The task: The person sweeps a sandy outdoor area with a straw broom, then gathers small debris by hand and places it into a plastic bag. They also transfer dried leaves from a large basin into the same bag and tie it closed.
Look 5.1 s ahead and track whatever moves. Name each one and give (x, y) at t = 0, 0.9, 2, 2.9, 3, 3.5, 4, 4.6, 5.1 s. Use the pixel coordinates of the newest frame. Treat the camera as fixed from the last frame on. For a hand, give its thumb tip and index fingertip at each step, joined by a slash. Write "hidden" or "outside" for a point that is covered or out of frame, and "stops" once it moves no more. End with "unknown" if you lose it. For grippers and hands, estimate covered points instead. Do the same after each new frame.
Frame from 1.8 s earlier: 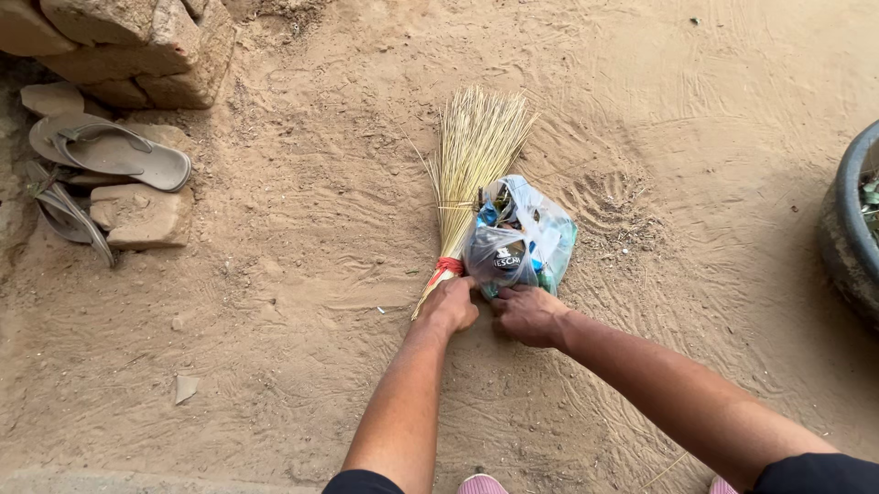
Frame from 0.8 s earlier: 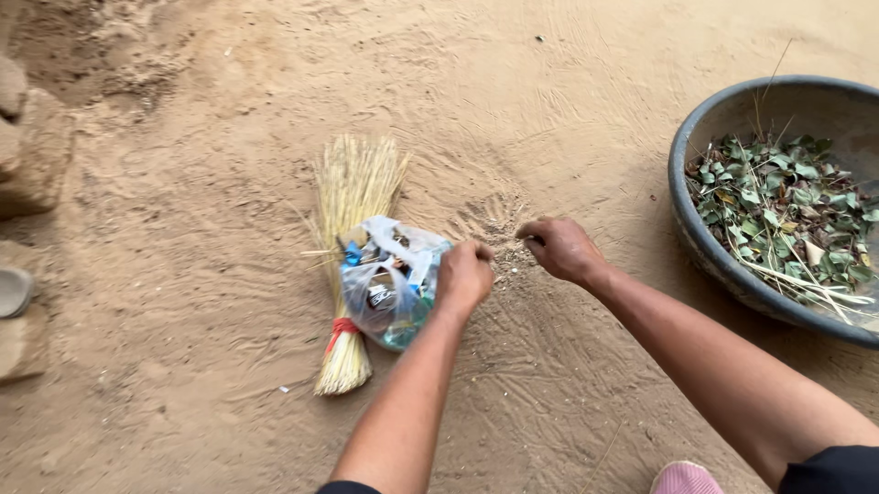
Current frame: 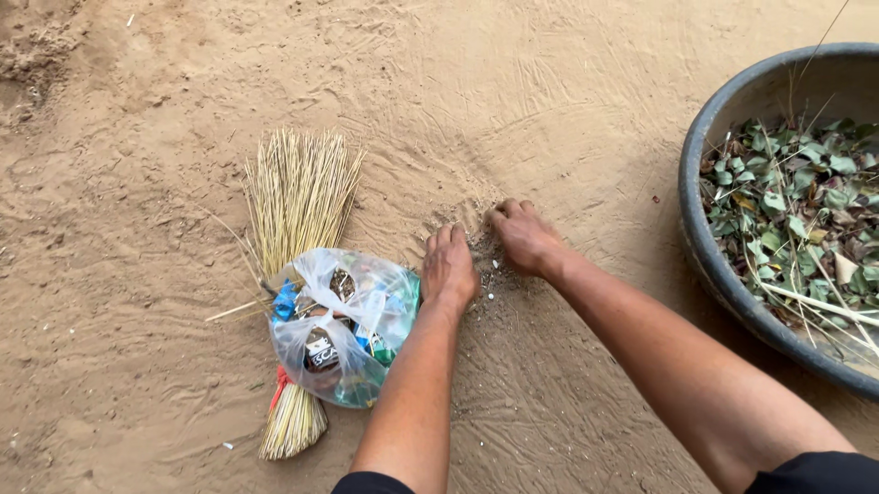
translucent plastic bag of trash: (343, 327) (343, 327) (343, 327) (343, 327) (343, 327) (343, 327) (384, 361) (353, 337) (353, 337)
handful of small sandy debris: (488, 261) (502, 279) (494, 283) (440, 276) (412, 280) (363, 294) (389, 294) hidden hidden
left hand: (461, 269)/(457, 227) (471, 316)/(469, 265) (475, 273)/(487, 283) (438, 251)/(446, 258) (405, 252)/(416, 261) (337, 284)/(354, 275) (355, 282)/(372, 272) (353, 236)/(322, 240) (470, 248)/(471, 230)
right hand: (524, 239)/(487, 213) (553, 274)/(516, 241) (493, 288)/(491, 280) (476, 265)/(459, 258) (460, 276)/(437, 282) (426, 322)/(382, 316) (417, 302)/(392, 285) (448, 273)/(406, 250) (525, 248)/(507, 244)

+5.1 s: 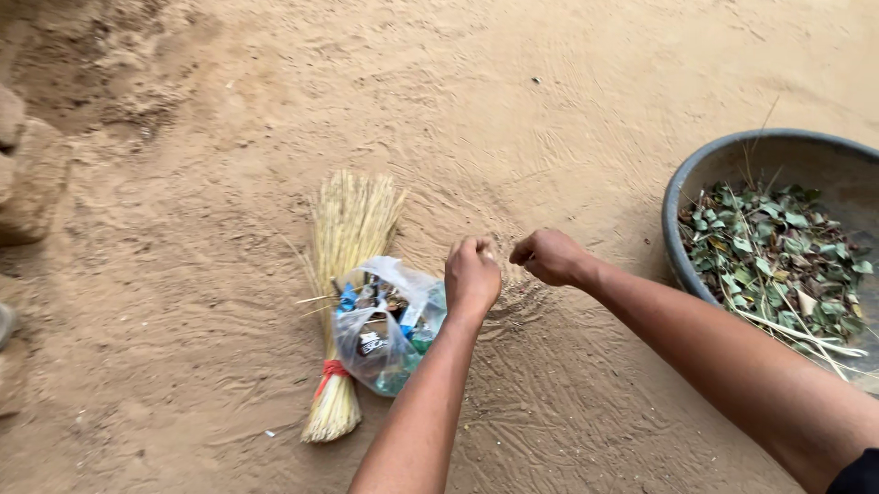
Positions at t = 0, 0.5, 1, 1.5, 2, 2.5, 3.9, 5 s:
handful of small sandy debris: (511, 295) (510, 287) (504, 291) (511, 288) (505, 291) (510, 300) (499, 271) (500, 264)
left hand: (485, 255)/(486, 243) (495, 297)/(483, 271) (481, 303)/(470, 265) (495, 308)/(493, 267) (488, 308)/(488, 274) (489, 325)/(489, 289) (482, 287)/(466, 252) (498, 279)/(496, 255)
right hand: (527, 264)/(513, 260) (519, 280)/(512, 273) (520, 284)/(515, 282) (519, 271)/(508, 271) (517, 283)/(497, 283) (533, 288)/(528, 291) (529, 260)/(515, 255) (508, 270)/(498, 259)

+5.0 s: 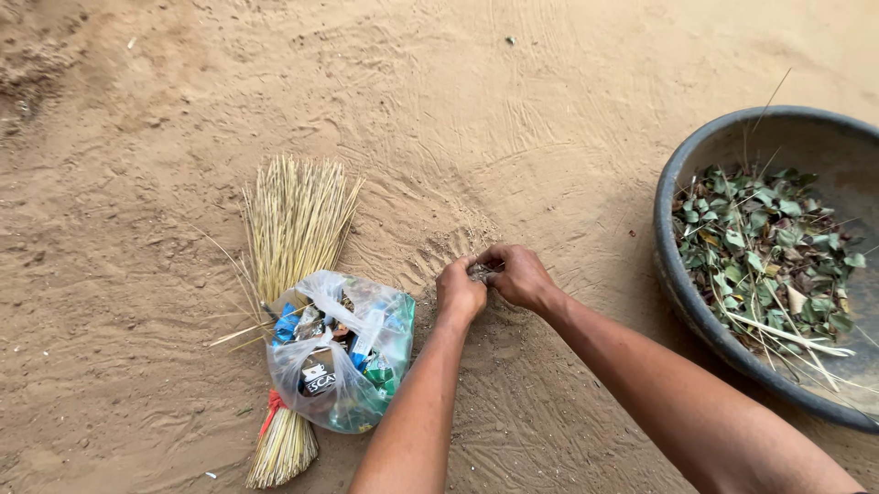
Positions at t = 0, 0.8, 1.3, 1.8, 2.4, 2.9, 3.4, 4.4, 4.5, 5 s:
handful of small sandy debris: (479, 272) (467, 293) (365, 301) hidden hidden hidden hidden hidden hidden hidden
left hand: (477, 287)/(474, 258) (455, 272)/(470, 274) (342, 276)/(357, 274) (349, 267)/(355, 281) (355, 294)/(323, 233) (429, 259)/(417, 217) (434, 276)/(438, 235) (426, 272)/(421, 232) (425, 272)/(422, 237) (444, 265)/(445, 234)
right hand: (489, 279)/(477, 264) (470, 279)/(451, 271) (439, 273)/(433, 264) (421, 275)/(417, 268) (422, 276)/(408, 263) (522, 233)/(507, 224) (513, 256)/(519, 228) (463, 261)/(474, 222) (436, 278)/(430, 265) (532, 270)/(526, 249)

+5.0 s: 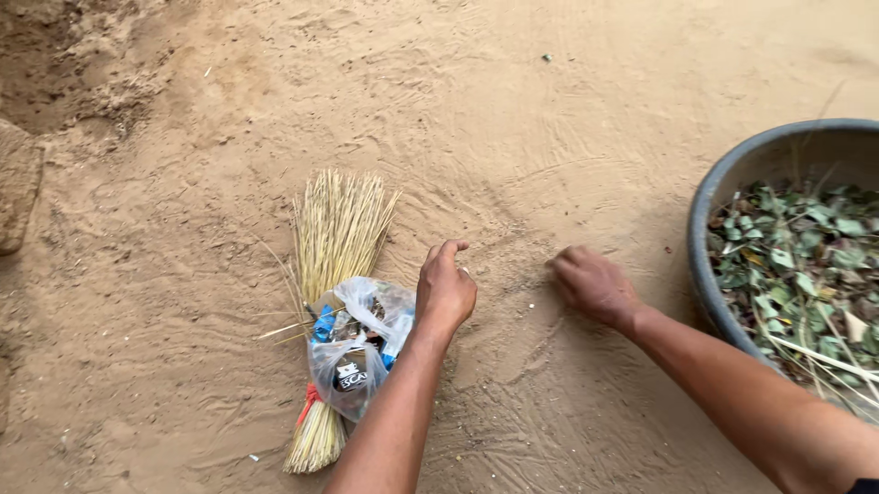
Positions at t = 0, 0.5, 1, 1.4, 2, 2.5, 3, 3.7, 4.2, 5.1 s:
straw broom with red binding: (328, 299) (328, 299) (328, 299) (328, 299) (328, 299) (328, 299) (356, 312) (331, 297) (344, 184) (162, 240)
translucent plastic bag of trash: (361, 346) (361, 346) (361, 346) (419, 382) (420, 359) (448, 350) stops
left hand: (460, 273)/(462, 245) (452, 282)/(462, 255) (376, 273)/(372, 253) (378, 359)/(392, 322) (387, 363)/(393, 347) (341, 352)/(333, 310) (336, 398)/(318, 379) (337, 361)/(308, 354) (358, 262)/(358, 249) (195, 326)/(166, 309)
right hand: (546, 280)/(542, 259) (551, 292)/(548, 294) (457, 268)/(459, 260) (383, 318)/(386, 307) (438, 290)/(431, 282) (429, 277)/(426, 249) (338, 334)/(325, 324) (346, 267)/(348, 250) (313, 267)/(352, 257) (218, 309)/(249, 300)

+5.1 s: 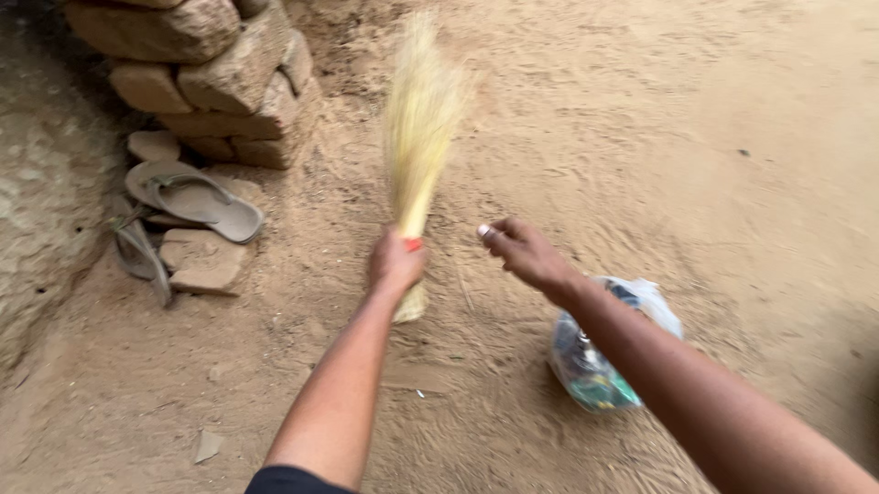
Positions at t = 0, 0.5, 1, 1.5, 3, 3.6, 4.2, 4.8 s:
straw broom with red binding: (415, 178) (374, 260) (484, 220) (629, 178) (460, 301) (463, 291) (474, 307) (472, 289)
translucent plastic bag of trash: (614, 343) (614, 343) (614, 343) (614, 343) (398, 338) (341, 346) (307, 332) (297, 322)
left hand: (422, 250)/(402, 231) (378, 307)/(358, 285) (467, 294)/(456, 257) (586, 268)/(592, 235) (372, 338)/(366, 328) (284, 343)/(284, 333) (275, 340)/(253, 312) (377, 320)/(366, 275)
right hand: (482, 233)/(484, 239) (478, 235)/(481, 247) (470, 253)/(483, 261) (616, 209)/(616, 215) (457, 338)/(465, 327) (457, 331)/(471, 324) (464, 344)/(482, 331) (458, 318)/(465, 315)

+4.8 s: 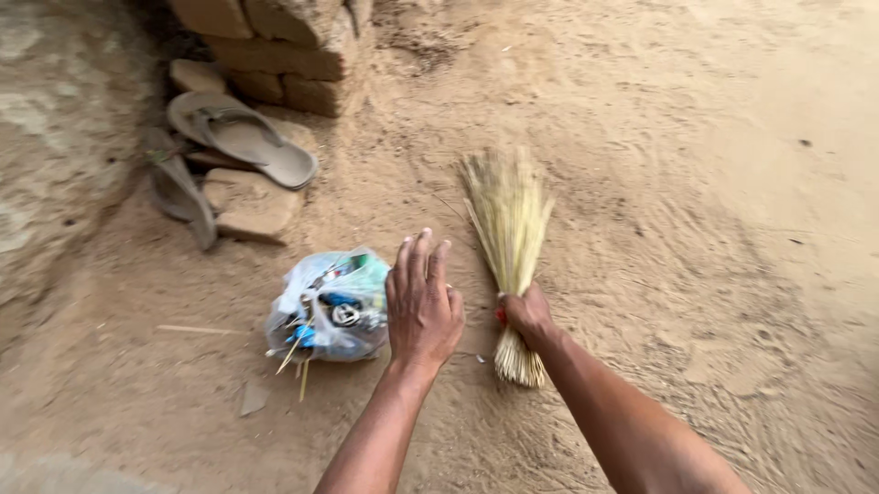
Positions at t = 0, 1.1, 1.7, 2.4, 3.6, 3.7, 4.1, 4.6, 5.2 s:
straw broom with red binding: (514, 269) (584, 265) (586, 207) (636, 252) (749, 336) (725, 331) (603, 307) (753, 323) outside
left hand: (445, 290)/(438, 242) (549, 259)/(535, 235) (567, 259)/(554, 241) (574, 257)/(607, 244) (684, 315)/(745, 313) (657, 311)/(711, 306) (571, 349)/(577, 310) (703, 386)/(694, 343) (805, 407)/(734, 329)
right hand: (503, 296)/(508, 295) (554, 278)/(553, 274) (656, 250)/(620, 258) (810, 288)/(765, 296) outside outside (838, 334)/(802, 339) (716, 349)/(837, 363) outside

